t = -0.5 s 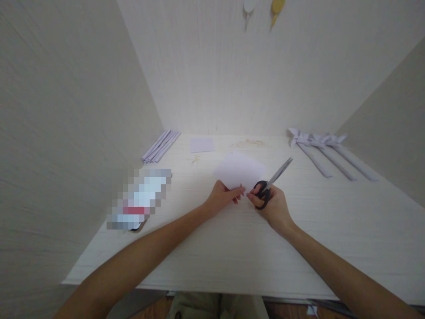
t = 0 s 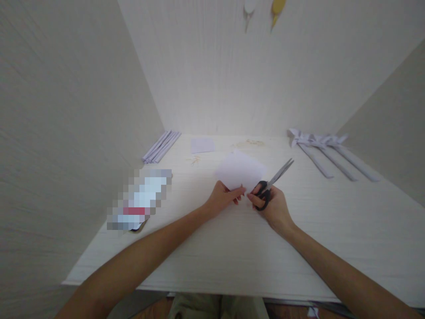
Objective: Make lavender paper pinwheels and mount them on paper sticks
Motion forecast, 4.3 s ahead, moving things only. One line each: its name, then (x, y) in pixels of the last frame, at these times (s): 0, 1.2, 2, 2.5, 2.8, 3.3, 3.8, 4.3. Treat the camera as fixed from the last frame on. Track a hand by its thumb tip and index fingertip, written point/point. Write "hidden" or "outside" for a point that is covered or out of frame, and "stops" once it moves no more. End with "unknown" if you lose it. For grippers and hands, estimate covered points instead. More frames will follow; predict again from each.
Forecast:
black-handled scissors: (270, 183) (267, 177) (256, 188) (257, 189) (258, 189) (270, 177) (262, 187) (289, 176)
creased lavender paper square: (240, 172) (223, 163) (223, 164) (224, 164) (224, 164) (232, 168) (240, 176) (243, 175)
left hand: (247, 189)/(243, 193) (233, 175)/(234, 181) (233, 176)/(234, 184) (233, 176)/(234, 184) (233, 176)/(233, 185) (241, 184)/(240, 187) (236, 178)/(234, 178) (243, 191)/(243, 188)
right hand: (245, 194)/(255, 193) (264, 186)/(269, 183) (268, 193)/(265, 188) (269, 194)/(268, 192) (269, 194)/(268, 193) (249, 189)/(257, 189) (245, 195)/(253, 193) (263, 179)/(270, 181)

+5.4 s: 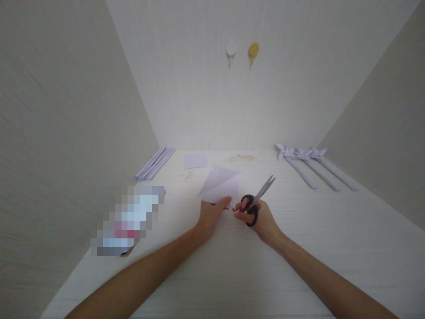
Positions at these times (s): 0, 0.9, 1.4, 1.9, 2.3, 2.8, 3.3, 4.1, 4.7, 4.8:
black-handled scissors: (256, 199) (258, 198) (258, 198) (257, 198) (257, 198) (253, 195) (238, 211) stops
creased lavender paper square: (221, 185) (229, 191) (227, 187) (229, 190) (227, 188) (211, 180) (202, 177) stops
left hand: (231, 196)/(229, 196) (236, 201)/(233, 193) (236, 201)/(233, 191) (236, 201)/(233, 192) (236, 201)/(234, 193) (223, 190)/(224, 194) (215, 185)/(215, 187) (217, 186)/(218, 189) stops
right hand: (234, 215)/(244, 210) (237, 208)/(246, 207) (237, 208)/(246, 207) (236, 209)/(245, 208) (237, 208)/(246, 206) (237, 204)/(243, 206) (235, 219)/(246, 227) stops

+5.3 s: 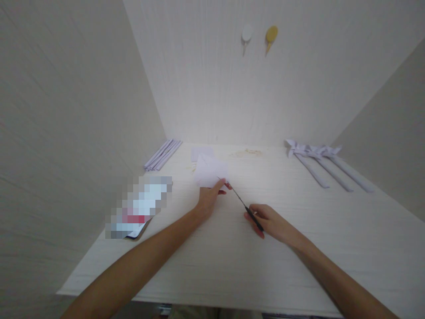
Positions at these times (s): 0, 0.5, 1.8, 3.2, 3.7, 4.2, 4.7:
black-handled scissors: (244, 205) (244, 205) (256, 190) (265, 191) stops
creased lavender paper square: (211, 172) (211, 172) (221, 175) (235, 183) stops
left hand: (225, 179)/(226, 182) (225, 179)/(227, 183) (235, 186)/(236, 192) (243, 199)/(241, 208) (244, 200)/(243, 206) (245, 205)/(242, 208) (245, 205)/(242, 207)
right hand: (244, 215)/(253, 224) (244, 212)/(253, 224) (248, 200)/(252, 207) (247, 203)/(254, 204) stops

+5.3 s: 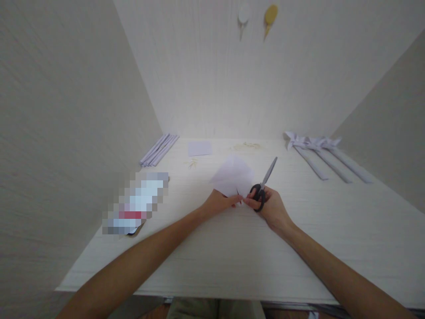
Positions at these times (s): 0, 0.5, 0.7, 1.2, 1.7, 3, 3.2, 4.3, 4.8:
black-handled scissors: (263, 185) (261, 184) (261, 184) (261, 183) (276, 180) (244, 154) (240, 153) stops
creased lavender paper square: (233, 177) (233, 177) (233, 177) (239, 180) (243, 179) (228, 172) (227, 170) (225, 165) (226, 166)
left hand: (242, 197)/(239, 200) (242, 197)/(239, 198) (242, 197)/(239, 199) (238, 186)/(236, 188) (233, 185)/(232, 188) (227, 181)/(226, 183) (226, 180)/(225, 183) stops
right hand: (243, 201)/(251, 197) (243, 198)/(252, 197) (243, 198)/(252, 198) (244, 196)/(253, 197) (257, 185)/(263, 186) (248, 158)/(251, 158) (243, 157)/(247, 158) (245, 156)/(245, 156) (234, 184)/(228, 194)

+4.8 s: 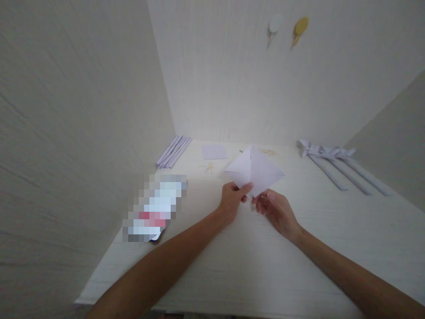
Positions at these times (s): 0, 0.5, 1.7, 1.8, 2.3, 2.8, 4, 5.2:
creased lavender paper square: (253, 172) (252, 173) (259, 175) (255, 176) (261, 178) (263, 184) (254, 185) (257, 183)
left hand: (254, 184)/(249, 192) (253, 183)/(248, 190) (257, 187)/(252, 191) (256, 186)/(251, 190) (259, 190)/(253, 195) (247, 180)/(243, 189) (256, 186)/(249, 184) (256, 187)/(254, 186)
right hand: (265, 192)/(256, 201) (251, 199)/(256, 202) (251, 199)/(249, 199) (250, 201)/(251, 198) (285, 180)/(282, 192) (285, 177)/(288, 190) (279, 178)/(275, 188) (263, 190)/(263, 195)

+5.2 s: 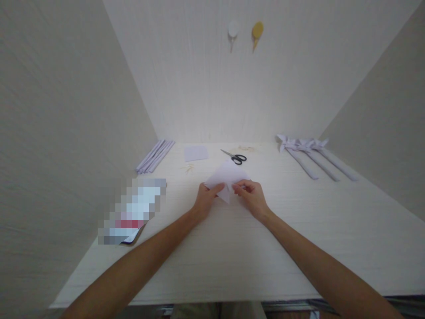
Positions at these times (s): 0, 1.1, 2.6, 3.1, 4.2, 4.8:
left hand: (225, 184)/(226, 183) (229, 188)/(229, 185) (221, 180)/(219, 177) (226, 183)/(223, 182) stops
right hand: (232, 186)/(234, 191) (233, 184)/(240, 184) (231, 198)/(229, 192) (229, 188)/(230, 192) (231, 185)/(236, 196) (230, 185)/(235, 195)

